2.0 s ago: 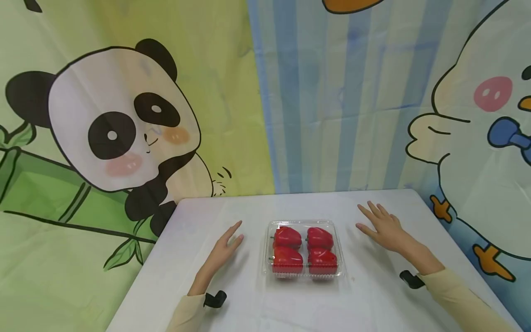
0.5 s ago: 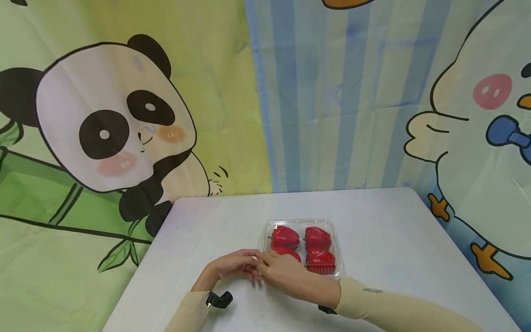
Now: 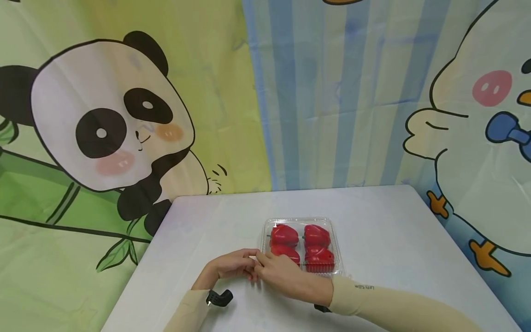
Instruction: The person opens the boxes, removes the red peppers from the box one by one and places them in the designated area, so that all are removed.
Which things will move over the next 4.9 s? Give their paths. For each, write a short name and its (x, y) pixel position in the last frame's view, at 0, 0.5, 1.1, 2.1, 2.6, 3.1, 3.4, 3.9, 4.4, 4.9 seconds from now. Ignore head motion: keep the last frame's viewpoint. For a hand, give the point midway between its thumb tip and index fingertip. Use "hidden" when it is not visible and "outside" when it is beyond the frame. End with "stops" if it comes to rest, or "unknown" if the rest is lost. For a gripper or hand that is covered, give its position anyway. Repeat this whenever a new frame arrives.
left hand: (259, 266) (259, 269) (262, 268) (262, 268) (261, 269) (261, 269) (262, 269) (261, 266) (260, 257) (262, 247)
right hand: (258, 275) (256, 273) (255, 273) (254, 275) (253, 272) (253, 274) (253, 272) (256, 272) (277, 271) (304, 262)

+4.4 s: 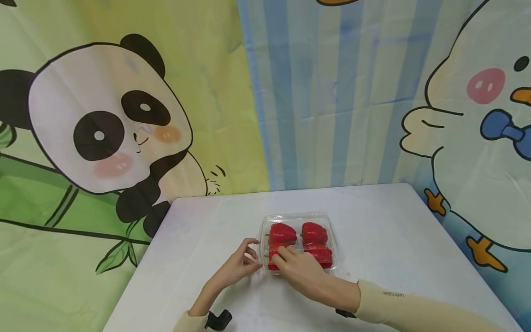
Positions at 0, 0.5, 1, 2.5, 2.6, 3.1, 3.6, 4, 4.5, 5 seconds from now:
clear plastic clamshell box: (298, 243) (298, 242) (298, 240) (297, 233) stops
left hand: (259, 256) (261, 247) (262, 240) stops
right hand: (275, 270) (302, 261) (329, 244) (329, 192) (329, 189) (326, 192) (324, 201) (323, 206) stops

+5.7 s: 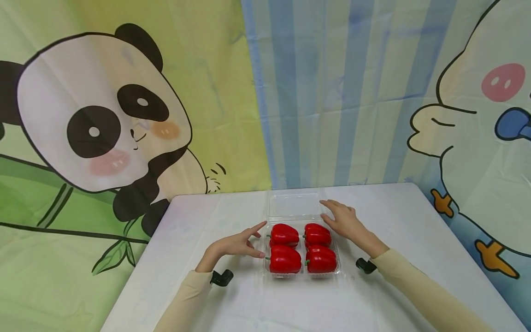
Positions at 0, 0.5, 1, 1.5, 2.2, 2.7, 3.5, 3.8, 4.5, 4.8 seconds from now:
right hand: (320, 210) (297, 221) (285, 237) (282, 245) (282, 243) (282, 243) (283, 241) (283, 236) (285, 231) (288, 229)

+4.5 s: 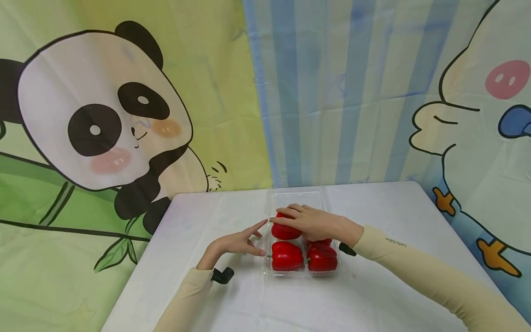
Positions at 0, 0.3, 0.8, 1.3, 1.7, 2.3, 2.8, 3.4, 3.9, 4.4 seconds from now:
red bell pepper: (286, 226) (289, 224) (294, 220) (299, 214) (305, 210) (318, 204) (331, 198) (341, 199) (346, 206) (348, 210)
right hand: (286, 229) (289, 228) (292, 225) (298, 218) (304, 215) (317, 207) (330, 201) (340, 200) (344, 205) (345, 210)

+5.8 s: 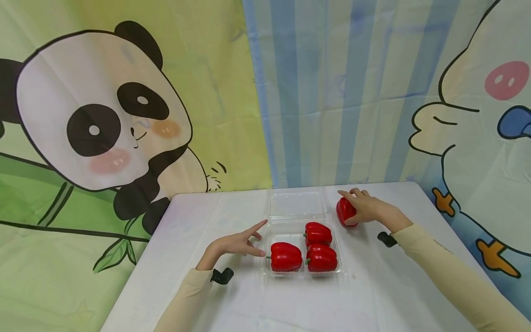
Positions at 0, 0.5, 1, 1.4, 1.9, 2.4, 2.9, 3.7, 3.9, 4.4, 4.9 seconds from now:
right hand: (342, 209) (332, 206) (322, 209) (314, 216) (302, 226) (291, 238) (286, 256) (283, 264) stops

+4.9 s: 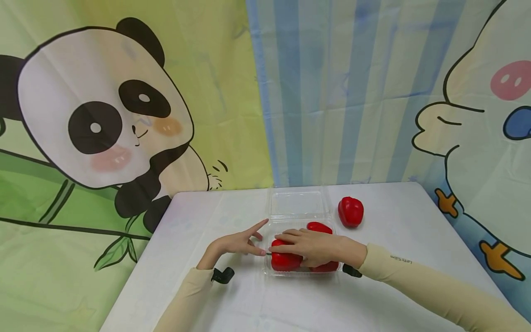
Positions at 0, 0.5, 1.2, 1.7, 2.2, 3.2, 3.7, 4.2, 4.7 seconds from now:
red bell pepper: (286, 255) (287, 248) (295, 234) (303, 226) (315, 218) (352, 204) (364, 203) (377, 203) (377, 209)
right hand: (284, 262) (286, 254) (293, 242) (303, 233) (316, 225) (352, 209) (364, 207) (377, 206) (376, 211)

